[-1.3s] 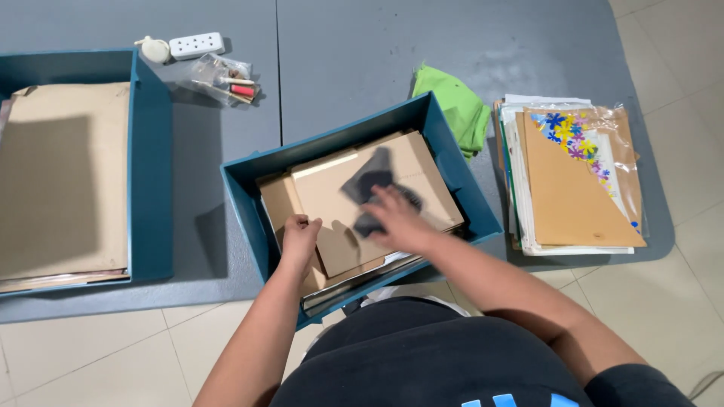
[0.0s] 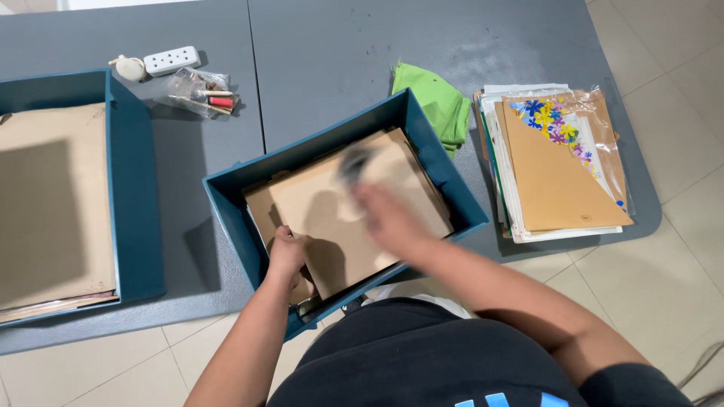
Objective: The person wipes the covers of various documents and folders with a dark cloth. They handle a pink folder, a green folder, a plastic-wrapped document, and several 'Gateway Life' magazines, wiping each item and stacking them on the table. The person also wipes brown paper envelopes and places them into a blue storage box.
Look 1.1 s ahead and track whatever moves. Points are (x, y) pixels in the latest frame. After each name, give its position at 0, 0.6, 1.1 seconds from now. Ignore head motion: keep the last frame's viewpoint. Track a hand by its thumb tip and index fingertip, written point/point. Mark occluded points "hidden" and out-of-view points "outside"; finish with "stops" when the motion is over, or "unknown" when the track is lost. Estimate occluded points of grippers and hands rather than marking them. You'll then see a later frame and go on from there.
dark cloth: (356, 172) (412, 160) hidden
brown paper folder: (351, 215) (303, 176) (364, 129)
left hand: (306, 234)/(298, 227) (235, 218)/(226, 208) (213, 191)/(258, 160)
right hand: (372, 222)/(357, 190) (409, 186)/(407, 142) (459, 161)/(457, 140)

